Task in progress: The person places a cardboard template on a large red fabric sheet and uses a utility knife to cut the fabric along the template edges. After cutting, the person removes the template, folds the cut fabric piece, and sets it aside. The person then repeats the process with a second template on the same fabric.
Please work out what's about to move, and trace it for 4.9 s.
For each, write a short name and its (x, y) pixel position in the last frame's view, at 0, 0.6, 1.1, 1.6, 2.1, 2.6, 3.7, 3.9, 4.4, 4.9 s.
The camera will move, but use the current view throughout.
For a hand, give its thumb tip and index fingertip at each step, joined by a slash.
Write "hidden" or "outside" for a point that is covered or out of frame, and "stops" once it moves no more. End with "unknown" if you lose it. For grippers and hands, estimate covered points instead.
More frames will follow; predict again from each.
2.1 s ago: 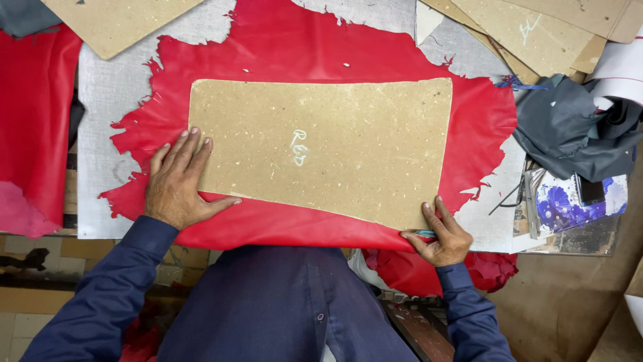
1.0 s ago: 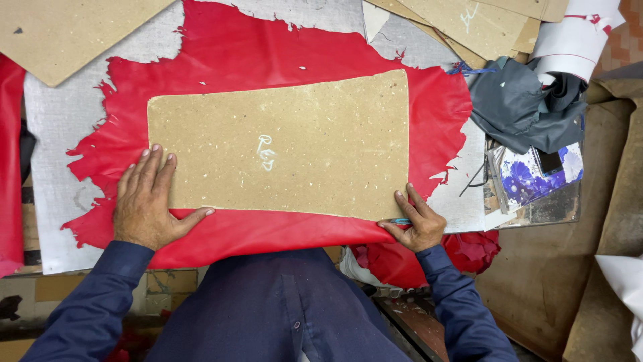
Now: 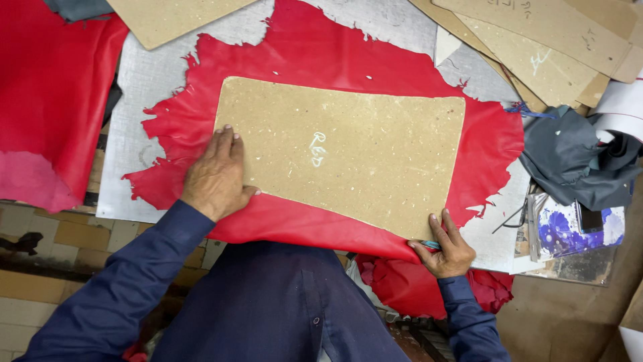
thin blue utility knife: (429, 244) (516, 172) (227, 117) (216, 127) (216, 126) (214, 118) (237, 17) (236, 15) (295, 165) (242, 189)
left hand: (254, 190)/(237, 134) (303, 189)/(281, 132) (313, 185)/(291, 135) (309, 186)/(284, 137) (308, 186)/(282, 140) (306, 186)/(281, 136) (300, 184)/(275, 133) (298, 185)/(274, 131) (258, 133)/(269, 129) (259, 122)/(287, 119)
right hand: (409, 243)/(434, 216) (489, 167)/(502, 160) (238, 132)/(210, 138) (233, 143)/(206, 148) (231, 147)/(205, 150) (227, 139)/(205, 138) (251, 30)/(229, 41) (245, 31)/(226, 40) (297, 169)/(286, 160) (246, 193)/(238, 182)

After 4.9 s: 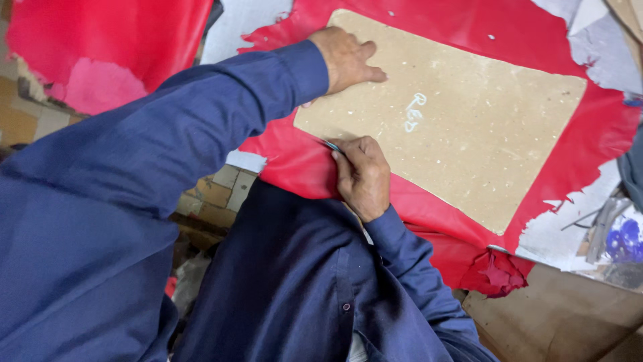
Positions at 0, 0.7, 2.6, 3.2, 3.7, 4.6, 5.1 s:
thin blue utility knife: (336, 149) (352, 174) (362, 172) (395, 189) (427, 207) (485, 246) (519, 268)
left hand: (354, 74)/(384, 77) (295, 96)/(380, 68) unknown
right hand: (339, 154)/(333, 140) (349, 174)/(343, 160) (356, 175)/(347, 157) (388, 193)/(381, 173) (418, 209)/(413, 191) (473, 244)/(470, 229) (504, 264)/(503, 252)

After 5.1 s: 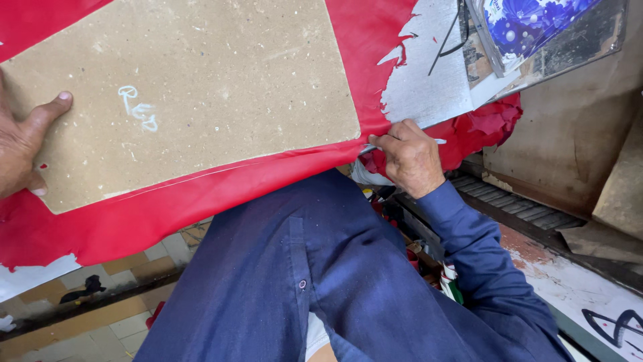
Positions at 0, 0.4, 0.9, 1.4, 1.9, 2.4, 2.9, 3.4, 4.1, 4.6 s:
thin blue utility knife: (400, 143) (367, 181) (373, 156) (387, 136) (352, 3) outside outside (350, 79) (368, 173) (389, 154)
left hand: (76, 104)/(26, 88) (91, 154)/(44, 82) (44, 190)/(71, 90) (162, 155)/(141, 94) (305, 45)/outside (305, 55)/outside (305, 55)/outside (305, 56)/outside (316, 57)/(282, 24) (250, 53)/(209, 22)
right hand: (385, 149)/(371, 140) (357, 175)/(358, 156) (352, 144)/(355, 127) (364, 129)/(367, 110) (349, 15)/outside outside outside (349, 78)/(346, 59) (366, 169)/(367, 153) (387, 162)/(387, 144)

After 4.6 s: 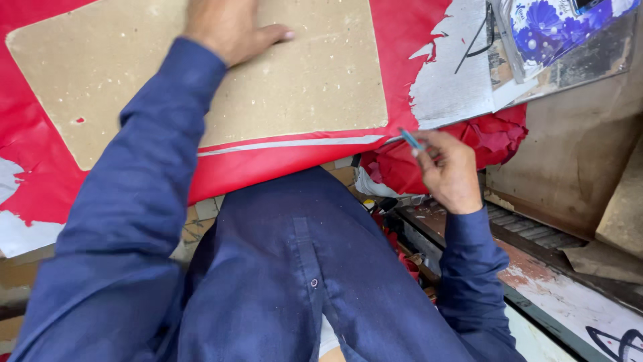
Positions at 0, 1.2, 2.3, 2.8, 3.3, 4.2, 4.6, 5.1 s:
thin blue utility knife: (414, 143) (389, 107) (416, 134) (440, 121) (372, 99) stops
left hand: (291, 34)/(256, 1) (170, 107)/(110, 29) (233, 137)/(251, 87) (228, 135)/(213, 83) (168, 159)/(101, 120) (155, 159)/(90, 123) (118, 167)/(67, 134) (112, 166)/(40, 124)
right hand: (411, 150)/(413, 133) (375, 122)/(380, 104) (405, 139)/(390, 128) (421, 122)/(413, 112) (345, 134)/(367, 75) (344, 131)/(370, 79) (347, 132)/(371, 82) (349, 125)/(368, 80)

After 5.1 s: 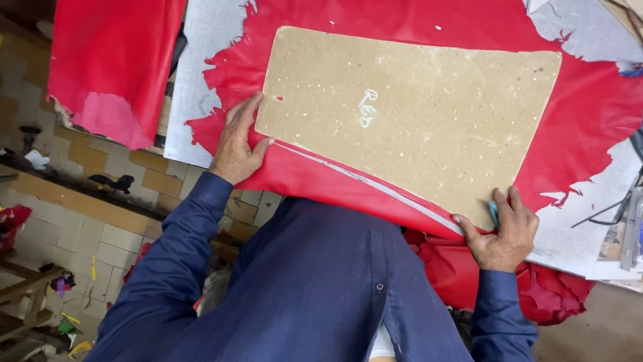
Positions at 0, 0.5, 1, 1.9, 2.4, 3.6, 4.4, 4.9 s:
tan cardboard template marked RED: (398, 113) (398, 113) (398, 113) (398, 113) (391, 119) outside stops
thin blue utility knife: (494, 212) (494, 213) (493, 214) (496, 215) (526, 195) (523, 200) (498, 208) (509, 207)
ragged-edged red fabric sheet: (392, 18) (392, 18) (392, 18) (392, 18) (392, 18) (399, 3) (400, 1) (393, 2)
cut red fabric panel: hidden hidden hidden hidden hidden (393, 115) (376, 110) (383, 105)
left hand: (270, 141)/(257, 91) (268, 140)/(259, 98) (267, 144)/(264, 104) (269, 142)/(267, 104) (270, 137)/(262, 87) (274, 6)/outside (275, 3)/(267, 15) (276, 5)/(273, 10)
right hand: (455, 217)/(497, 194) (455, 219)/(499, 195) (454, 220)/(501, 196) (457, 220)/(502, 195) (506, 185)/(503, 173) (524, 188)/(541, 186) (486, 200)/(515, 189) (484, 198)/(508, 191)

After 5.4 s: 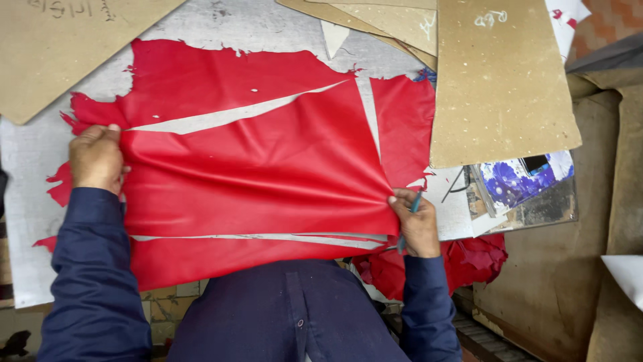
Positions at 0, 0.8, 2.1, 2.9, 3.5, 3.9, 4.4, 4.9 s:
thin blue utility knife: (414, 206) (180, 150) (397, 211) (446, 104) (422, 151) (420, 153) (466, 133) (442, 134)
cut red fabric panel: (261, 173) (256, 200) (263, 180) (298, 100) (286, 135) (288, 136) (314, 130) (342, 118)
left hand: (117, 119)/(125, 128) (160, 165)/(111, 132) (169, 193)/(146, 180) (163, 130)/(129, 118) (159, 210)/(170, 210) (170, 206)/(174, 203) (189, 187)/(197, 190) (229, 170)/(224, 147)
right hand: (391, 200)/(391, 195) (189, 153)/(165, 150) (375, 209)/(394, 202) (420, 98)/(429, 64) (399, 149)/(403, 129) (397, 150)/(401, 133) (438, 127)/(447, 112) (431, 141)/(436, 122)

